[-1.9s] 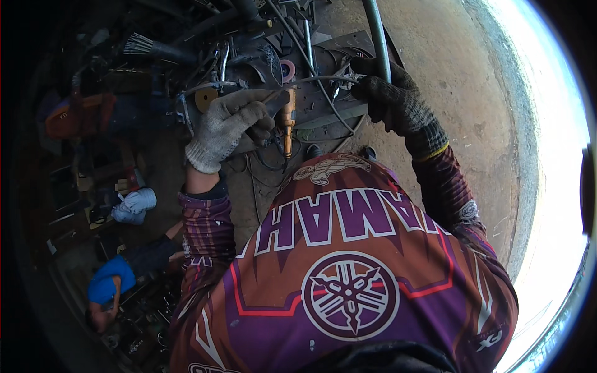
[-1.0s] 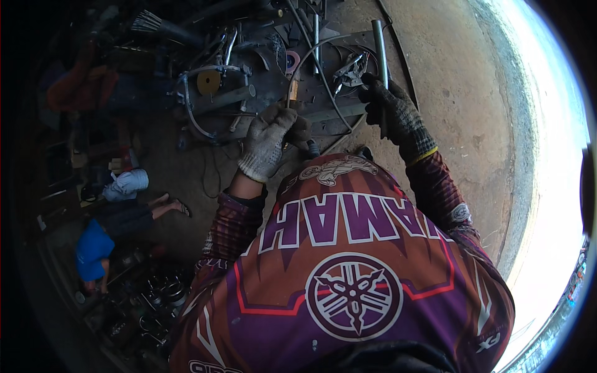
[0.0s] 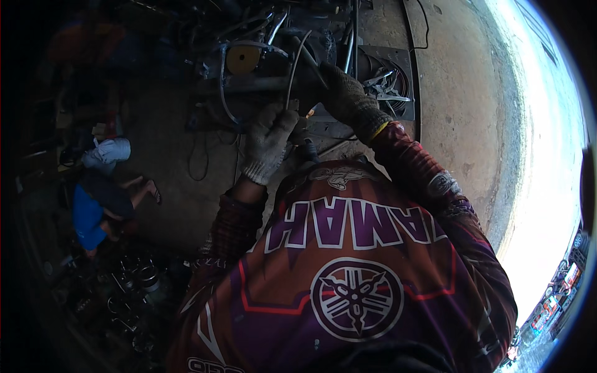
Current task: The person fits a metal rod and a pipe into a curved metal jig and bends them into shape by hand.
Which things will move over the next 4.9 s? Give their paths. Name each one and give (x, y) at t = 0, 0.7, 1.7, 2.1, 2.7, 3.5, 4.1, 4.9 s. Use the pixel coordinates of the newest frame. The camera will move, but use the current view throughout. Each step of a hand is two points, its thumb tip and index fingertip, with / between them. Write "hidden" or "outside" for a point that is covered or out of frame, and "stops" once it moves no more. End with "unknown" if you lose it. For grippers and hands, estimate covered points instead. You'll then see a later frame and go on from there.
thin curved metal rod: (295, 63) (292, 49) (309, 95) (313, 100) (287, 97) (283, 72) (290, 68) (288, 72)
left hand: (291, 114)/(292, 106) (294, 106)/(295, 100) (276, 120)/(280, 108) (288, 135)/(292, 126) (274, 138)/(269, 124) (264, 128)/(257, 121) (241, 151)/(234, 145) (249, 135)/(241, 134)
right hand: (317, 87)/(319, 71) (299, 92)/(297, 75) (368, 61)/(328, 77) (343, 79)/(327, 74) (293, 120)/(278, 106) (278, 101)/(270, 94) (294, 105)/(286, 104) (293, 101)/(276, 92)

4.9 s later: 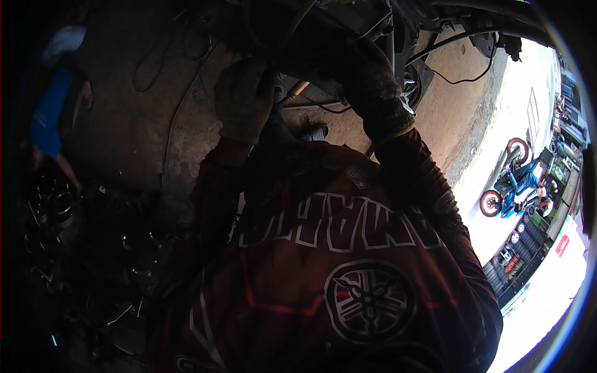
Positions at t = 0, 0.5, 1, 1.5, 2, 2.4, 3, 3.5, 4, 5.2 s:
thin curved metal rod: (366, 35) (361, 32) (358, 31) (355, 32) (359, 33) (357, 36) (356, 36) (355, 35) (333, 36) (293, 17)
left hand: (274, 70)/(266, 64) (277, 66)/(275, 60) (277, 65)/(270, 59) (276, 65)/(276, 59) (268, 67)/(262, 59) (262, 71)/(256, 64) (280, 64)/(272, 54) (278, 69)/(277, 60) (279, 57)/(270, 44) (273, 48)/(237, 38)
right hand: (346, 63)/(337, 42) (337, 62)/(338, 34) (329, 65)/(335, 33) (332, 68)/(332, 36) (325, 64)/(323, 46) (333, 66)/(333, 46) (330, 64)/(330, 44) (326, 67)/(326, 45) (322, 75)/(315, 57) (400, 138)/(382, 131)

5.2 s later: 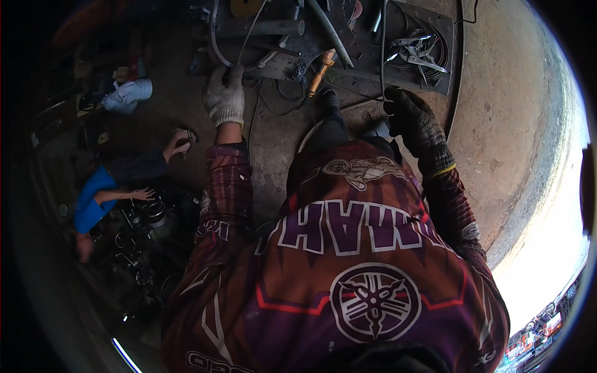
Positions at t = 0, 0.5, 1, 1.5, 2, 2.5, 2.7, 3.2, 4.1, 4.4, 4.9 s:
thin curved metal rod: (248, 35) (249, 33) (254, 32) (279, 26) (279, 25) (286, 23) (299, 20) (282, 20) (288, 25) (276, 24) (279, 27)
left hand: (241, 65)/(222, 69) (238, 66)/(221, 68) (241, 65)/(227, 67) (253, 65)/(240, 65) (255, 73)/(241, 64) (246, 83)/(228, 64) (256, 83)/(249, 63) (252, 86)/(243, 73) (245, 92)/(239, 83) (248, 93)/(241, 82) (238, 86)/(234, 82)
right hand: (400, 94)/(387, 95) (414, 104)/(406, 102) (391, 95)/(382, 95) (267, 63)/(271, 64) (254, 56)/(257, 58) (280, 80)/(266, 54) (273, 80)/(267, 57) (265, 71)/(264, 47) (274, 64)/(275, 52) (262, 52)/(263, 53) (264, 56)/(269, 50)

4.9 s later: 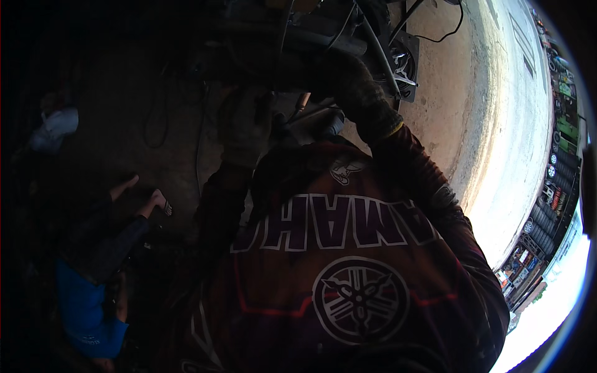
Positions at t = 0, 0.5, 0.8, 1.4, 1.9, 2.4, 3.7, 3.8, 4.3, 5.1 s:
left hand: (271, 97)/(265, 91) (269, 100)/(262, 94) (266, 96)/(259, 90) (268, 91)/(263, 84) (276, 88)/(270, 79) (280, 83)/(268, 76) (284, 77)/(270, 82) (284, 77)/(270, 80) (280, 80)/(268, 82) (283, 78)/(272, 78)
right hand: (315, 66)/(309, 60) (318, 62)/(307, 57) (317, 59)/(306, 55) (308, 64)/(303, 58) (312, 63)/(306, 58) (310, 66)/(306, 60) (314, 55)/(306, 57) (314, 55)/(307, 56) (330, 51)/(321, 50) (325, 48)/(318, 46)

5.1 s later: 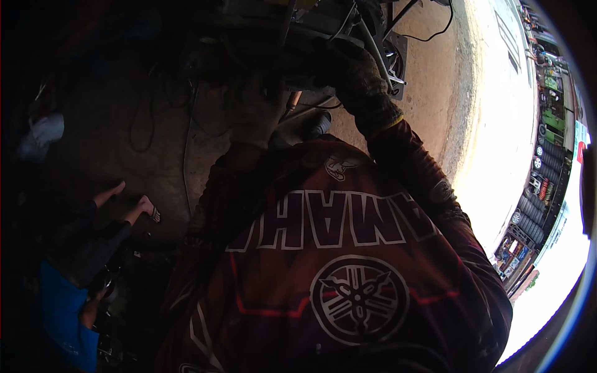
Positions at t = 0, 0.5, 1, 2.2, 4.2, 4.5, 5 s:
thin curved metal rod: (338, 33) (334, 34) (330, 36) (192, 63) (234, 55) (232, 47) (235, 34)
left hand: (281, 76)/(269, 76) (280, 78)/(267, 77) (275, 80)/(261, 72) (219, 72)/(216, 62) (248, 66)/(246, 73) (251, 67)/(246, 70) (253, 67)/(246, 72)
right hand: (324, 46)/(315, 44) (338, 59)/(324, 57) (310, 55)/(300, 56) (338, 73)/(331, 57) (328, 113)/(328, 104) (328, 112)/(327, 105) (326, 108)/(326, 103)

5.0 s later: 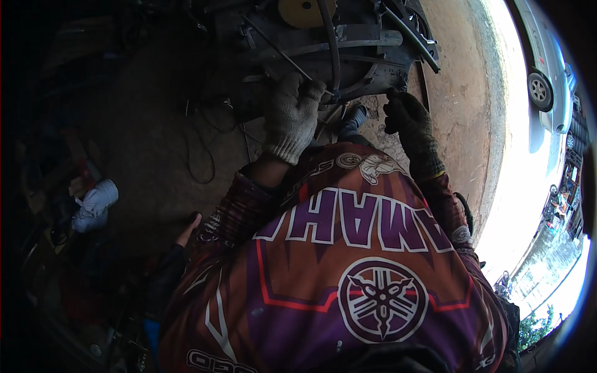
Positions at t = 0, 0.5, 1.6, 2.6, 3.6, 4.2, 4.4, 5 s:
thin curved metal rod: (287, 59) (290, 59) (295, 54) (292, 59) (299, 53) stops
left hand: (321, 85)/(316, 91) (319, 81)/(316, 89) (320, 81)/(318, 80) (319, 77)/(319, 84) (323, 81)/(322, 84) stops
right hand: (393, 100)/(388, 93) (394, 100)/(388, 94) (387, 103)/(388, 93) (384, 112)/(383, 102) stops

